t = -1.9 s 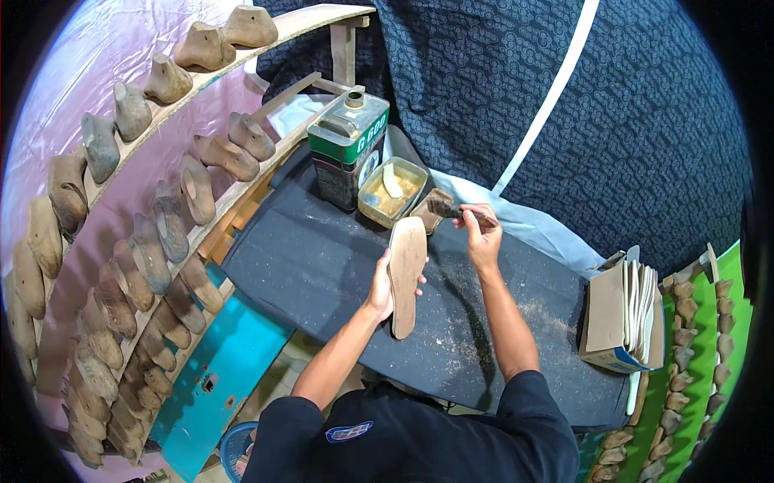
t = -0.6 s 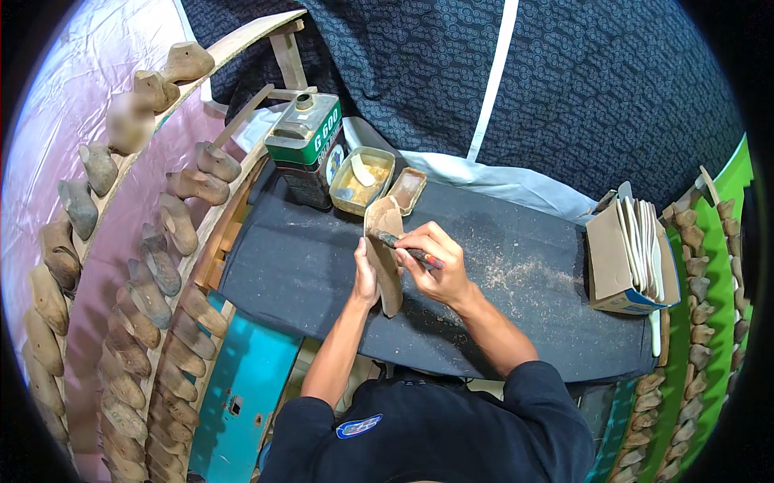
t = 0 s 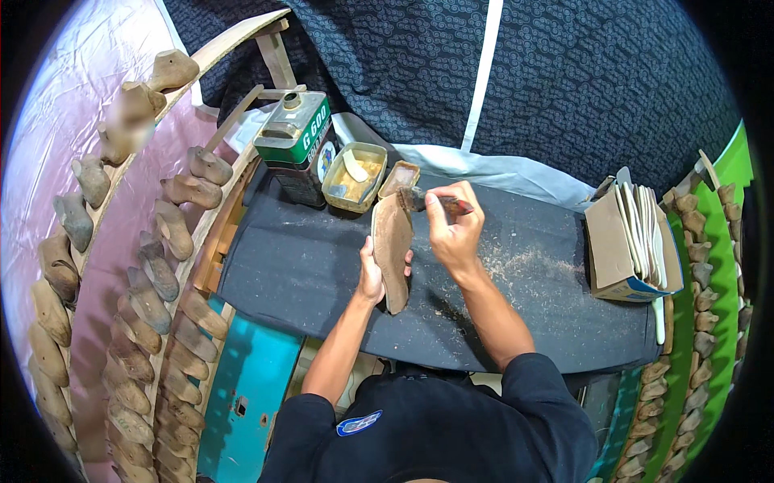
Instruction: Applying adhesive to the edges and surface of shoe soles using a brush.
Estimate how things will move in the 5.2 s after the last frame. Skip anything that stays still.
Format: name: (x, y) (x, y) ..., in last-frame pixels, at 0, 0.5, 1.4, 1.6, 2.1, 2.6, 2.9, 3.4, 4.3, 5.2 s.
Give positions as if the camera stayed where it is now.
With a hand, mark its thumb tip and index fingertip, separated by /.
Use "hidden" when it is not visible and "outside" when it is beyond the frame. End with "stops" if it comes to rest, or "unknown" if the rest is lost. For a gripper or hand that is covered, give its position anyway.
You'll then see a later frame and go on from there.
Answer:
tan shoe sole: (392, 251) (384, 245) (393, 249) (392, 255) (399, 258) (401, 259) (401, 261) (402, 264) (403, 268) (396, 260)
glue brush with red-tipped handle: (435, 202) (408, 262) (449, 195) (450, 209) (468, 203) (473, 210) (485, 200) (479, 206) (454, 243) (441, 266)
left hand: (362, 232)/(404, 232) (354, 227)/(392, 221) (358, 229)/(402, 220) (364, 234)/(403, 227) (373, 229)/(413, 231) (377, 229)/(415, 232) (374, 230)/(416, 232) (374, 232)/(417, 234) (387, 246)/(414, 239) (367, 231)/(403, 215)
right hand: (431, 196)/(432, 197) (398, 261)/(401, 255) (448, 189)/(448, 191) (448, 204)/(450, 205) (464, 199)/(465, 202) (472, 201)/(471, 206) (485, 191)/(482, 195) (479, 199)/(479, 201) (454, 241)/(454, 239) (438, 265)/(439, 262)

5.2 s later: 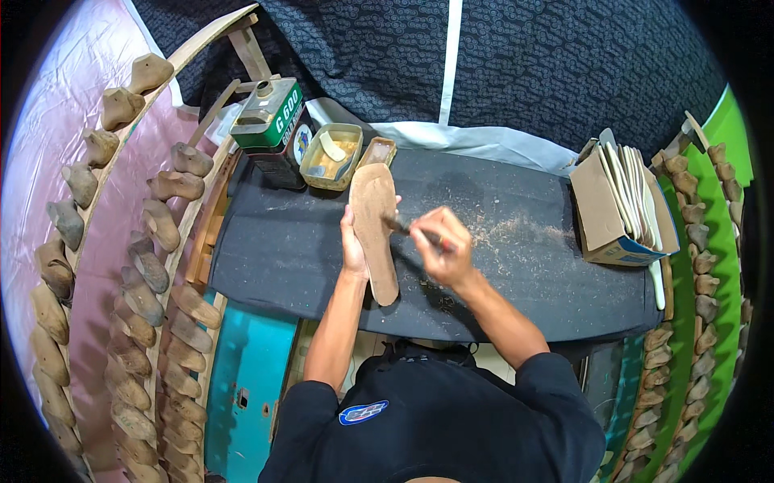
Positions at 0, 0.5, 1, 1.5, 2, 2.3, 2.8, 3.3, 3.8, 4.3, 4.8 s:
tan shoe sole: (375, 232) (381, 229) (378, 215) (397, 230) (383, 225) (393, 215) (379, 204) (377, 199) (380, 187) (361, 192) (365, 202)
glue brush with red-tipped handle: (417, 232) (430, 236) (426, 288) (433, 228) (435, 251) (427, 193) (443, 198) (409, 263) (430, 238) (465, 216) (398, 249)
left hand: (344, 204)/(380, 187) (347, 192)/(392, 182) (347, 180)/(391, 171) (373, 193)/(413, 191) (358, 189)/(401, 186) (366, 178)/(407, 175) (351, 175)/(392, 166) (344, 170)/(386, 159) (337, 161)/(387, 143) (321, 167)/(371, 151) (334, 178)/(376, 168)
right hand: (415, 231)/(415, 227) (424, 240)/(426, 237) (424, 285)/(426, 284) (429, 227)/(430, 224) (432, 255)/(434, 254) (421, 197)/(420, 192) (438, 205)/(437, 200) (405, 271)/(401, 265) (429, 248)/(427, 239) (466, 221)/(464, 217) (398, 256)/(397, 249)

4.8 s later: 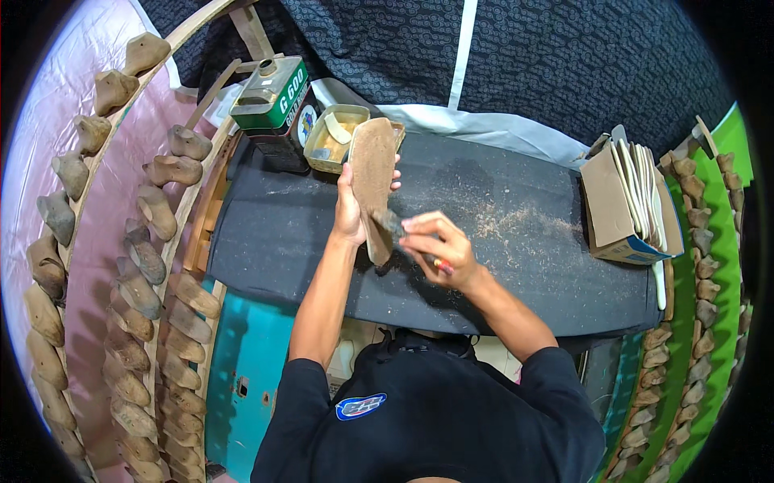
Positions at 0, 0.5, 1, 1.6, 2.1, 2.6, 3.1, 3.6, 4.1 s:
tan shoe sole: (374, 188) (392, 200) (331, 179) (342, 212) (336, 242) (341, 342) (363, 420) (356, 454) (346, 440)
glue brush with red-tipped handle: (409, 239) (435, 168) (405, 236) (395, 137) (383, 136) (383, 136) (383, 136) (383, 136) hidden
left hand: (341, 162)/(385, 152) (361, 170)/(403, 162) (294, 161)/(339, 142) (305, 192)/(341, 170) (290, 229)/(326, 198) (296, 357)/(308, 313) (327, 443)/(330, 408) (348, 454)/(343, 449) (346, 443)/(344, 445)
right hand: (408, 246)/(408, 239) (436, 178)/(433, 169) (412, 232)/(408, 228) (394, 144)/(388, 133) (372, 187)/(369, 167) (372, 341)/(361, 334) (382, 422)/(373, 415) (367, 458)/(365, 454) (362, 443)/(357, 436)

